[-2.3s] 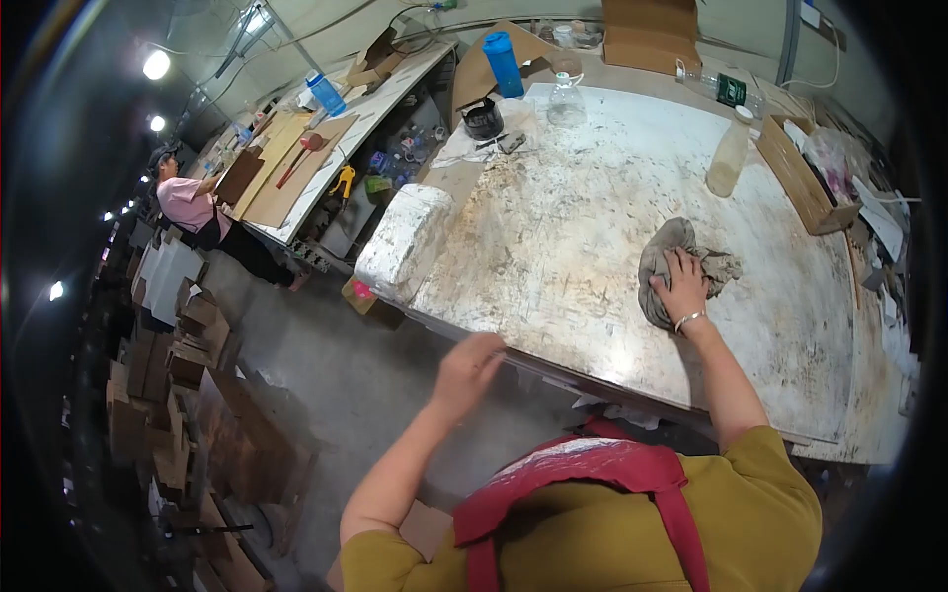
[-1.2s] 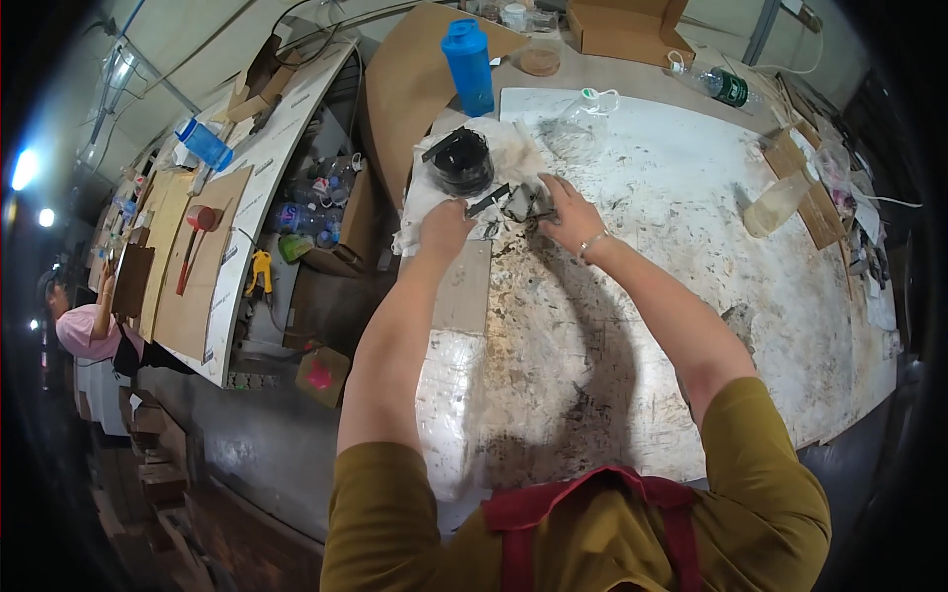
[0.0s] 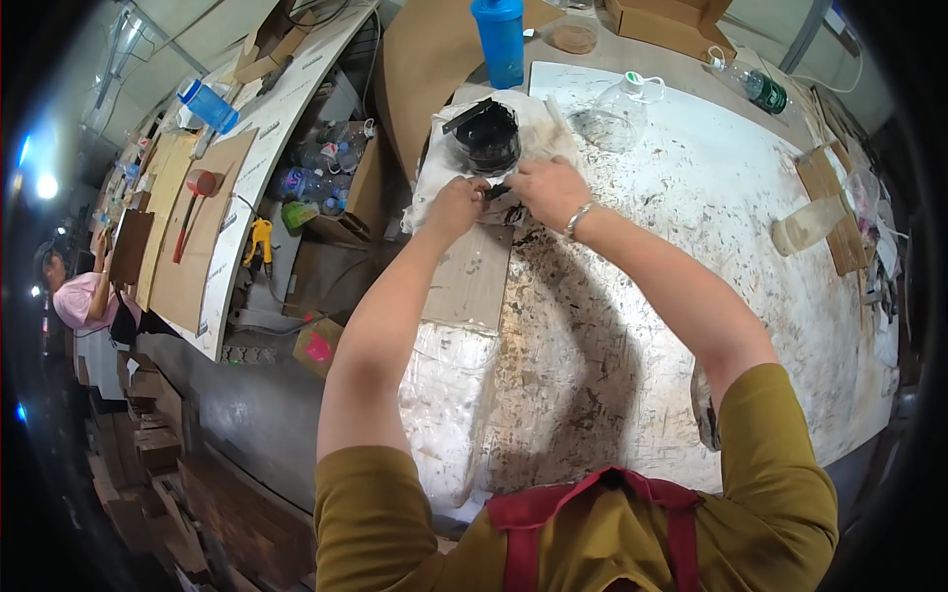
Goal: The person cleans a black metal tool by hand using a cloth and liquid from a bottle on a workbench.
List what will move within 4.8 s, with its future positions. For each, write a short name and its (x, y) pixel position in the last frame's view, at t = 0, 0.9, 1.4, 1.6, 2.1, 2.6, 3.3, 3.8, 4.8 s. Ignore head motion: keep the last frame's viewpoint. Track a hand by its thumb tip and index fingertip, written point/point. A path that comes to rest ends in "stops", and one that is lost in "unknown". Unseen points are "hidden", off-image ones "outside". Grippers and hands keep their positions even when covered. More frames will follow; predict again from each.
grey stained rag: (705, 407) (705, 407) (705, 407) (705, 407) (705, 407) (705, 407) (705, 407) (705, 407) (740, 374)
flat black metal blade: (496, 191) (524, 172) (538, 162) (550, 153) (614, 156) (714, 296) (746, 368) (749, 398) (770, 408)
flat black metal blade: (467, 115) (467, 115) (467, 115) (467, 115) (467, 115) (465, 115) (412, 74) (715, 348) (733, 385)
left hand: (482, 203)/(483, 185) (489, 204)/(485, 192) (512, 200)/(489, 183) (507, 201)/(485, 183) (504, 203)/(488, 192) (452, 130)/(442, 124) (387, 77)/(384, 90) (689, 369)/(689, 366) (728, 411)/(724, 418)
right hand: (531, 189)/(520, 185) (505, 201)/(505, 189) (564, 136)/(563, 140) (574, 137)/(567, 143) (642, 162)/(634, 151) (732, 319)/(734, 303) (744, 400)/(745, 389) (738, 420)/(738, 408) (739, 408)/(741, 392)

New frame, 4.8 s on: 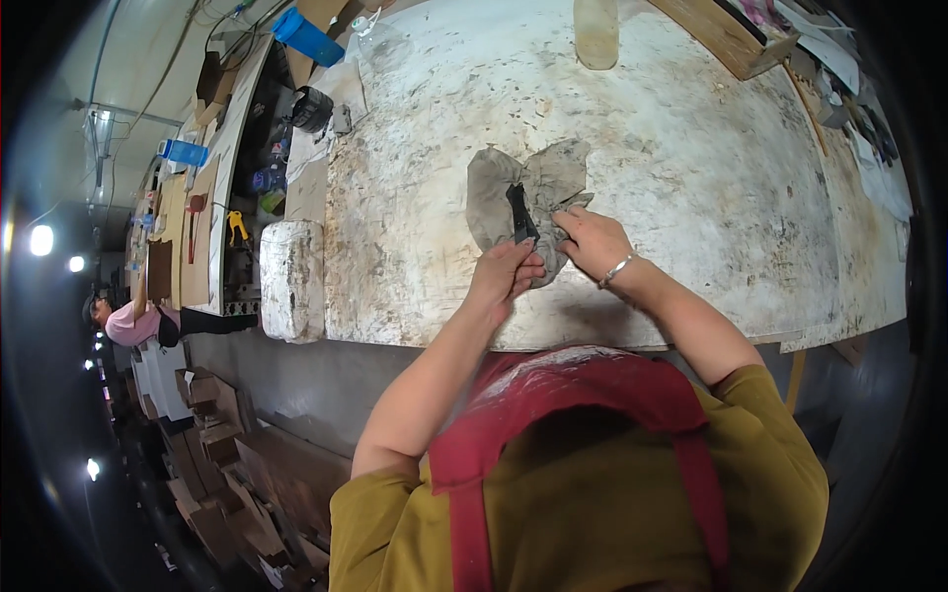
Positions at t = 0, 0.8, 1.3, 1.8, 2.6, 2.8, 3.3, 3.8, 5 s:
grey stained rag: (529, 200) (555, 215) (542, 212) stops
plastic bottle of yellowish liquid: (595, 28) (595, 28) (595, 28) (595, 28) (588, 62) (589, 169) (595, 190) (588, 192) (574, 196)
flat black metal blade: (523, 216) (530, 180) hidden hidden hidden hidden hidden hidden hidden
flat black metal blade: (517, 212) (524, 180) (430, 190) (521, 222) (537, 226) (535, 225) (540, 218) (538, 220) (522, 225)
left hand: (527, 243)/(529, 253) (519, 211)/(526, 215) (435, 221)/(441, 223) (518, 250)/(523, 259) (537, 259)/(540, 261) (523, 247)/(536, 253) (530, 242)/(541, 249) (523, 240)/(536, 254) (490, 264)/(476, 245)
right hand: (566, 243)/(561, 224) (572, 219)/(575, 202) (627, 181)/(628, 174) (598, 177)/(598, 141) (614, 102)/(607, 51) (626, 172)/(597, 129) (642, 194)/(607, 154) (638, 198)/(615, 159) (626, 202)/(606, 162)

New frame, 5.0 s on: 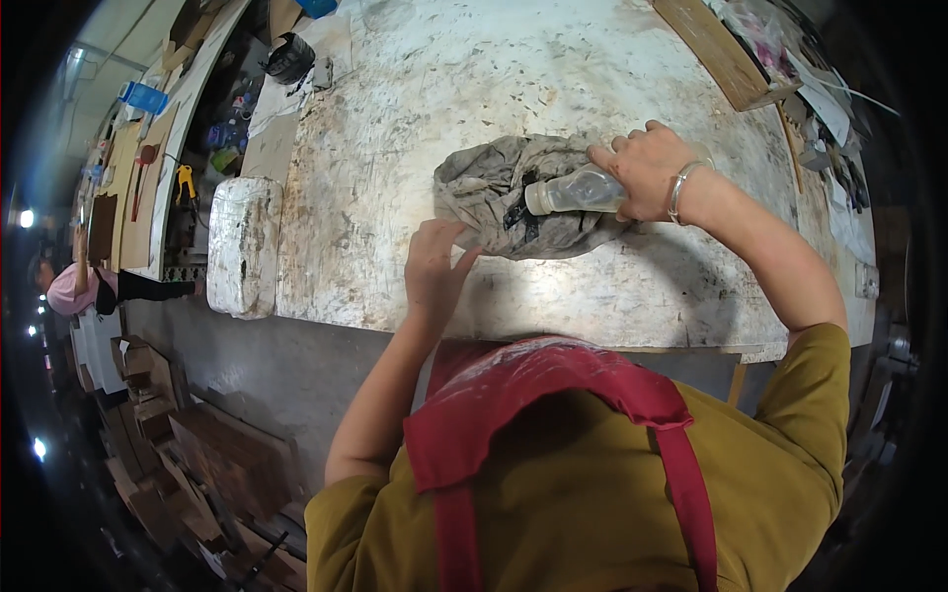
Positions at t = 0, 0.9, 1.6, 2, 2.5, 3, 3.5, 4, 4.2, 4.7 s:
plastic bottle of yellowish liquid: (581, 191) (591, 188) (597, 186) (618, 193) (679, 56) (713, 84) (698, 88) stops
flat black metal blade: hidden hidden hidden hidden hidden hidden hidden (533, 217) (533, 215) (567, 211)
left hand: (474, 249)/(462, 227) (503, 237)/(495, 216) (486, 238)/(477, 218) (483, 235)/(478, 212) (435, 255)/(415, 214) (443, 230)/(428, 235) (513, 233)/(499, 219) (484, 210)/(481, 218) (472, 217)/(471, 224) (515, 228)/(514, 236)
right hand: (629, 206)/(615, 163) (634, 210)/(628, 169) (636, 219)/(623, 165) (636, 225)/(625, 176) (650, 100)/(677, 68) (692, 112)/(712, 97) (598, 209)/(620, 177) (569, 233)/(577, 230) (532, 245)/(551, 243) (572, 239)/(580, 247)

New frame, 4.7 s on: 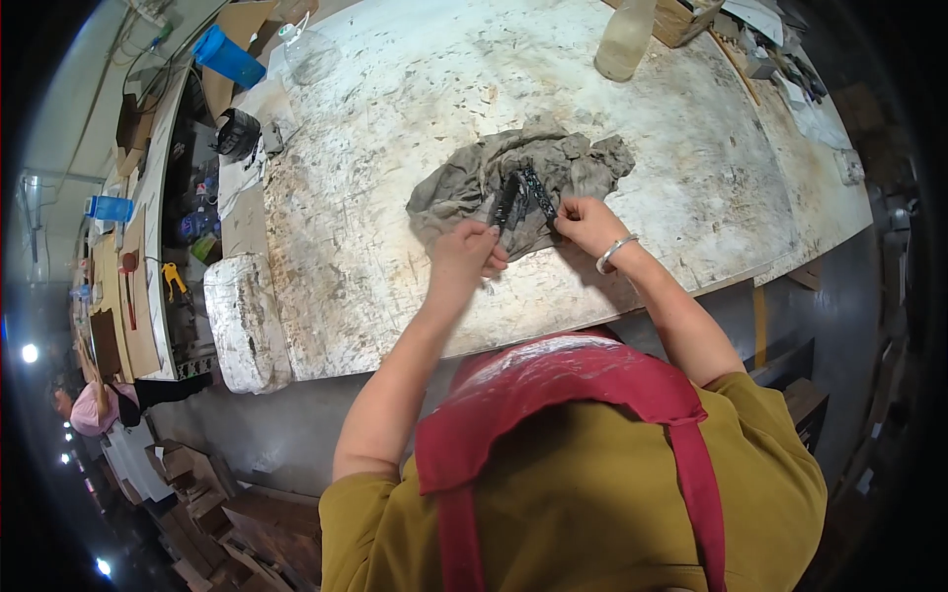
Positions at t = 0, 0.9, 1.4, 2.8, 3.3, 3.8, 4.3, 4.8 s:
flat black metal blade: (541, 197) (547, 188) (537, 195) (517, 222) (511, 211) (508, 219) (498, 204) (524, 199)
left hand: (496, 229)/(497, 237) (514, 235)/(512, 252) (518, 239)/(519, 251) (520, 237)/(522, 255) (528, 242)/(527, 255) (519, 243)/(519, 254) (509, 249)/(505, 264) (511, 234)/(509, 250)
right hand: (554, 222)/(564, 227) (577, 199)/(569, 204) (563, 219)/(564, 215) (561, 245)/(566, 237) (550, 233)/(554, 231) (549, 237)/(553, 234) (535, 221)/(540, 220) (565, 227)/(564, 219)

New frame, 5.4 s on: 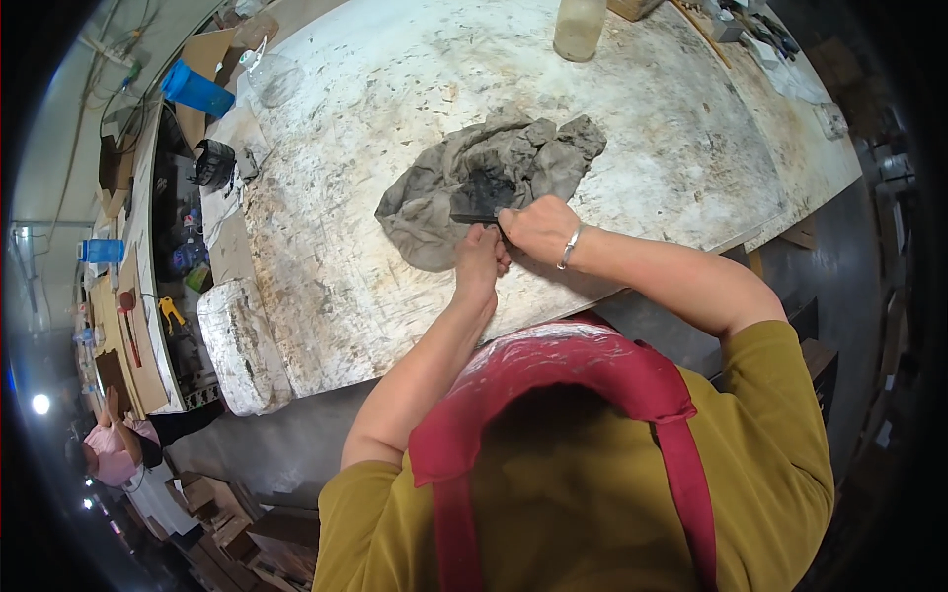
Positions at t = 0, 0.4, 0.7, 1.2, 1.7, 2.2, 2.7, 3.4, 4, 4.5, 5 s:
flat black metal blade: (476, 219) (483, 226) (467, 214) (484, 235) (493, 223) (478, 197) (503, 203) (493, 216) (484, 229) (493, 221) (476, 200)
flat black metal blade: (486, 200) (486, 201) (485, 202) (487, 208) (488, 202) (484, 223) (478, 221) (502, 214) (496, 208) stops
left hand: (494, 230)/(496, 242) (493, 235)/(494, 244) (497, 234)/(496, 245) (497, 240)/(496, 252) (499, 237)/(500, 249) (485, 258)/(484, 270) (469, 247)/(476, 259) (502, 245)/(506, 246) (502, 237)/(505, 244) (502, 232)/(505, 241) (499, 226)/(502, 238)
right hand: (517, 231)/(522, 226) (527, 238)/(531, 233) (509, 228)/(513, 221) (530, 250)/(533, 243) (538, 234)/(544, 230) (520, 212)/(524, 209) (522, 219)/(529, 221) (549, 236)/(552, 229) (524, 240)/(529, 234) (538, 235)/(542, 230) (520, 212)/(522, 207)

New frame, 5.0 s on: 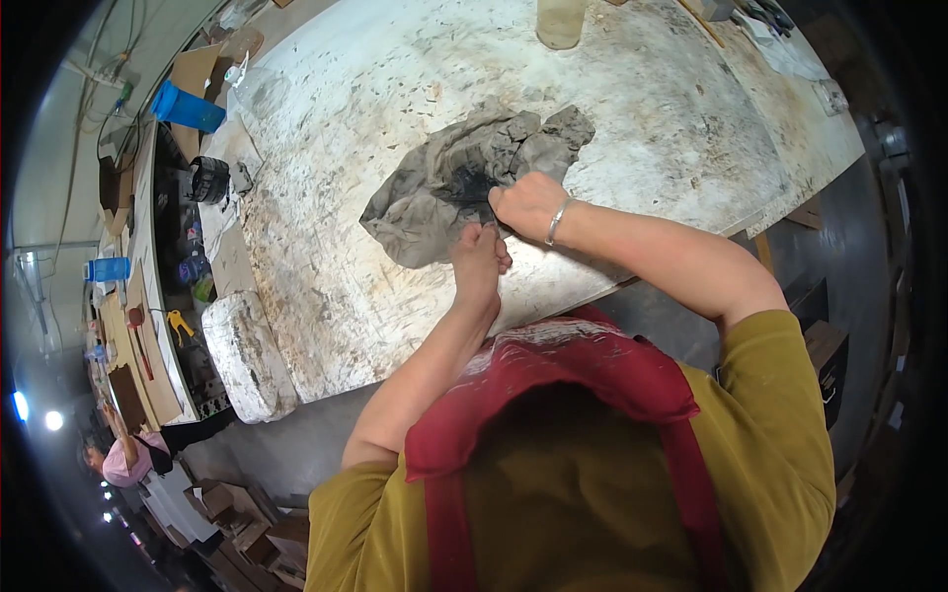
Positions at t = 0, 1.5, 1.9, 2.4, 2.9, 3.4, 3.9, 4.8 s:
flat black metal blade: (467, 200) (485, 182) (479, 217) (492, 198) (496, 242) (493, 225) (488, 211) (481, 204)
flat black metal blade: (483, 209) (472, 207) (476, 201) (482, 220) (485, 215) (483, 219) (477, 240) (441, 243)
left hand: (491, 225)/(495, 237) (477, 233)/(481, 251) (486, 230)/(487, 245) (488, 247)/(493, 258) (493, 248)/(497, 255) (488, 251)/(488, 263) (480, 273)/(481, 286) (450, 281)/(455, 296)
right hand: (511, 209)/(514, 204) (531, 200)/(530, 196) (524, 227)/(529, 221) (538, 215)/(541, 210) (545, 255)/(548, 247) (540, 233)/(544, 230) (527, 216)/(532, 211) (527, 219)/(528, 218)

